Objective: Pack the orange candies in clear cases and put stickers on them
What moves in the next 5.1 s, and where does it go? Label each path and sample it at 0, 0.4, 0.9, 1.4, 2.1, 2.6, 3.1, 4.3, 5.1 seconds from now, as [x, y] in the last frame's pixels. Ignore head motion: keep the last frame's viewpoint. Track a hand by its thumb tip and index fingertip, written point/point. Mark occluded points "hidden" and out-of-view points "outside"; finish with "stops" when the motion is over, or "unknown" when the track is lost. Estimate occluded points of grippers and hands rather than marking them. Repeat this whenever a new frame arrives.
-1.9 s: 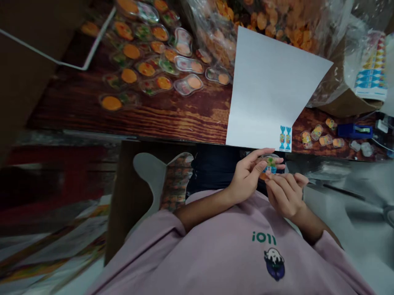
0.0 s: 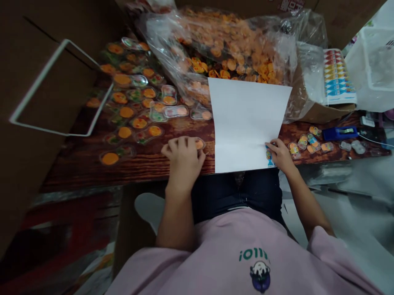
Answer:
clear case with orange candy: [196, 144] [254, 151] [251, 148] [260, 166] [263, 173] [261, 174] [265, 179] [263, 170] [259, 173]
blue candy-shaped sticker: [269, 155] [270, 155] [301, 159] [267, 173] [264, 178] [262, 181] [262, 177] [265, 175] [263, 178]
left hand: [205, 151]/[203, 144] [255, 157]/[256, 148] [251, 152]/[246, 140] [262, 170]/[261, 163] [269, 181]/[268, 169] [264, 176]/[264, 169] [262, 183]/[266, 172] [263, 173]/[260, 170] [262, 176]/[257, 174]
right hand: [270, 148]/[263, 145] [271, 150]/[262, 146] [308, 168]/[311, 166] [273, 174]/[281, 166] [269, 173]/[272, 169] [268, 174]/[271, 169] [259, 188]/[269, 156] [271, 173]/[270, 170] [264, 181]/[260, 177]

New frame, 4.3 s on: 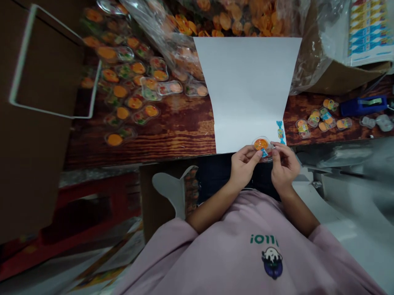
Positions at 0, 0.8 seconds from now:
right hand: [274, 152]/[272, 149] [266, 161]/[260, 156]

